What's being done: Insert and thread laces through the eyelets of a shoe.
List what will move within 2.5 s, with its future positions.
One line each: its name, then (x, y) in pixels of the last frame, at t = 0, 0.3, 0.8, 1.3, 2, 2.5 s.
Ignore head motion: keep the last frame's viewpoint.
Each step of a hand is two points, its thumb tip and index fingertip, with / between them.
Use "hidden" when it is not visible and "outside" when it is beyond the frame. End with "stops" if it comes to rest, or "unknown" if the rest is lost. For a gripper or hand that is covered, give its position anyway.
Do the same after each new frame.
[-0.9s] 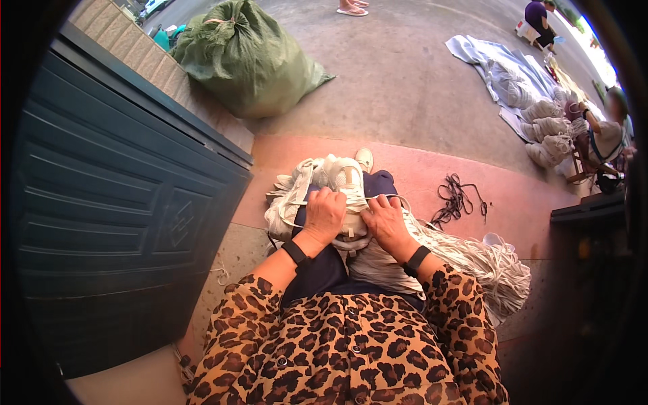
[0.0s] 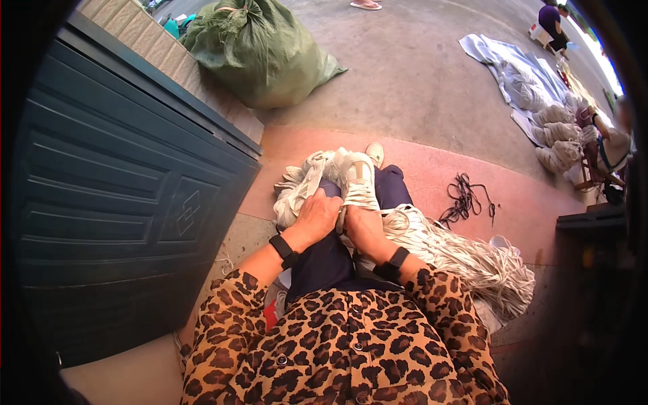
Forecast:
left hand: (336, 209)/(338, 206) (333, 203)/(332, 199) (299, 127)/(303, 127) (331, 217)/(331, 213) (344, 215)/(340, 217) (341, 222)/(343, 217)
right hand: (347, 218)/(350, 217) (382, 180)/(380, 196) (474, 127)/(467, 134) (383, 213)/(385, 215) (375, 217)/(383, 219) (380, 221)/(378, 217)

